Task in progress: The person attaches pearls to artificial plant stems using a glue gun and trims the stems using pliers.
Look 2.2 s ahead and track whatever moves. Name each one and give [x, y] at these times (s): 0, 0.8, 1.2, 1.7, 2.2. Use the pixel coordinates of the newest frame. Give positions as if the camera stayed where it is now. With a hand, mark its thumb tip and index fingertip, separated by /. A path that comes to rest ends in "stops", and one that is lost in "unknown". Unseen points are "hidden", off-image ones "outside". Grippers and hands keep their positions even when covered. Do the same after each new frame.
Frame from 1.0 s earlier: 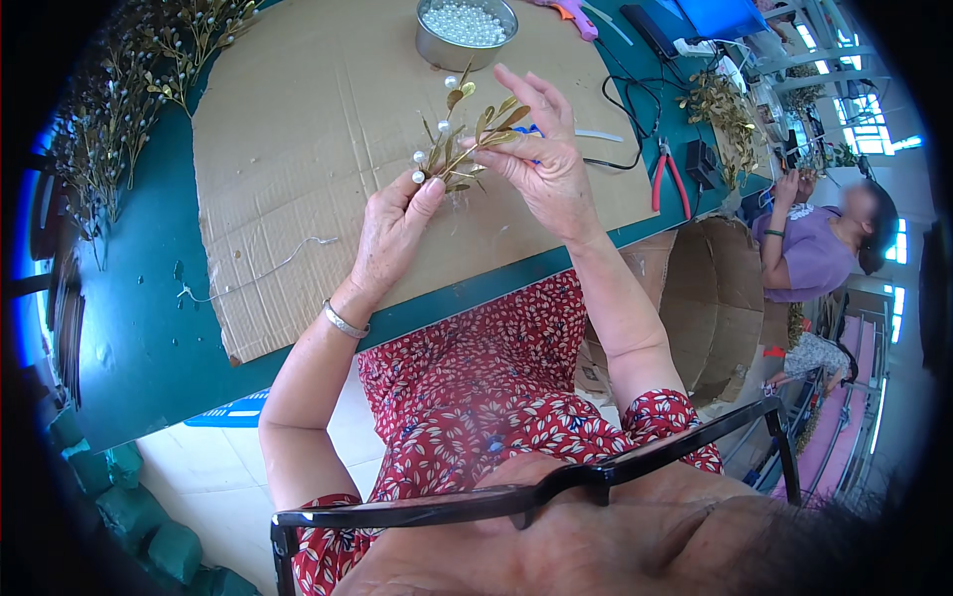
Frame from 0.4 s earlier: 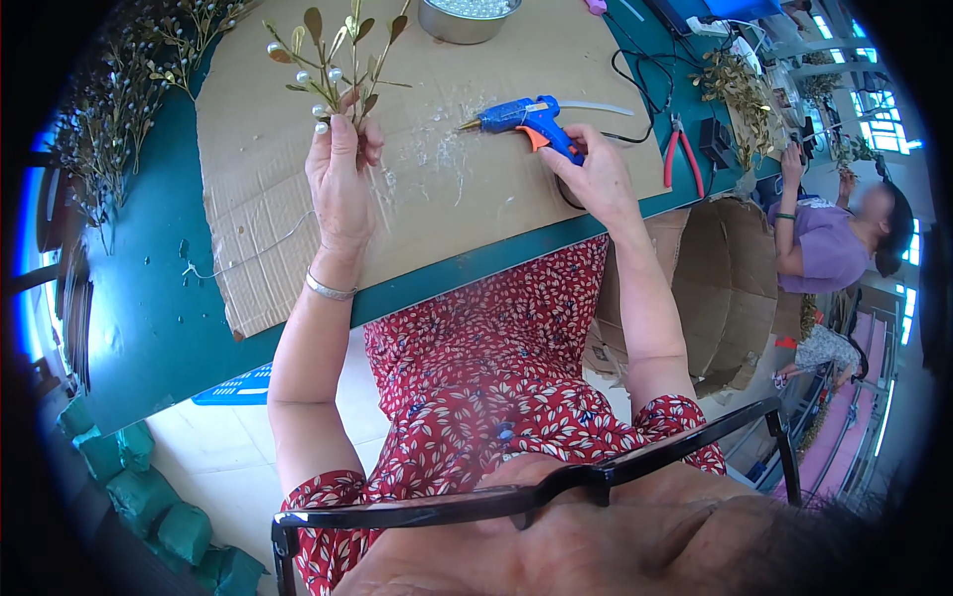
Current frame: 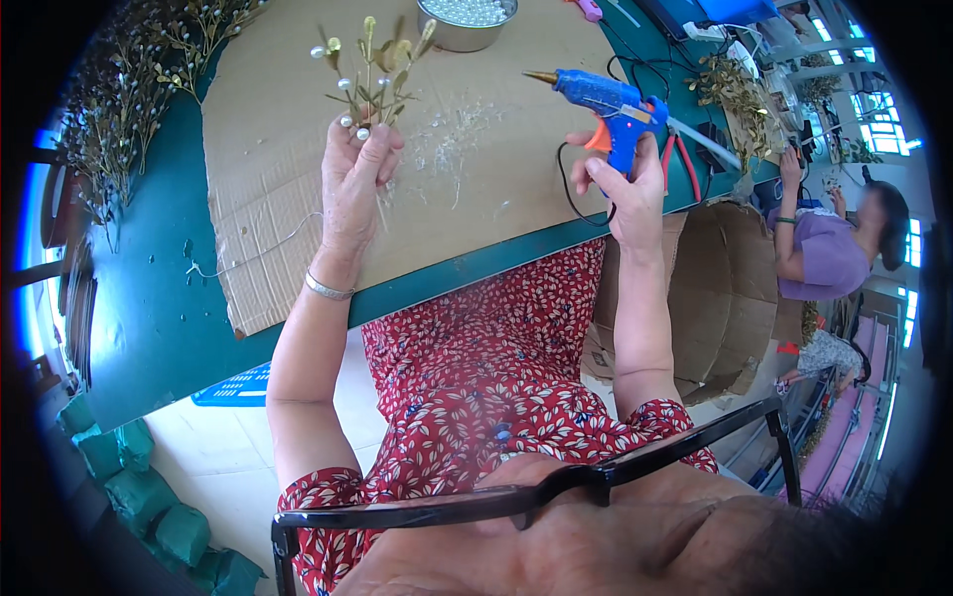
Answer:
gold leafy stem with pearls: [372, 83] [432, 114] [439, 112] [442, 108] [353, 84]
blue glue gun: [614, 104] [613, 160] [600, 154] [600, 150] [599, 132]
left hand: [373, 129]/[381, 114] [430, 173]/[401, 125] [436, 171]/[406, 126] [439, 167]/[414, 123] [352, 131]/[371, 113]
right hand: [587, 155]/[595, 128] [585, 207]/[579, 190] [578, 197]/[571, 191] [578, 196]/[571, 182] [608, 169]/[591, 147]

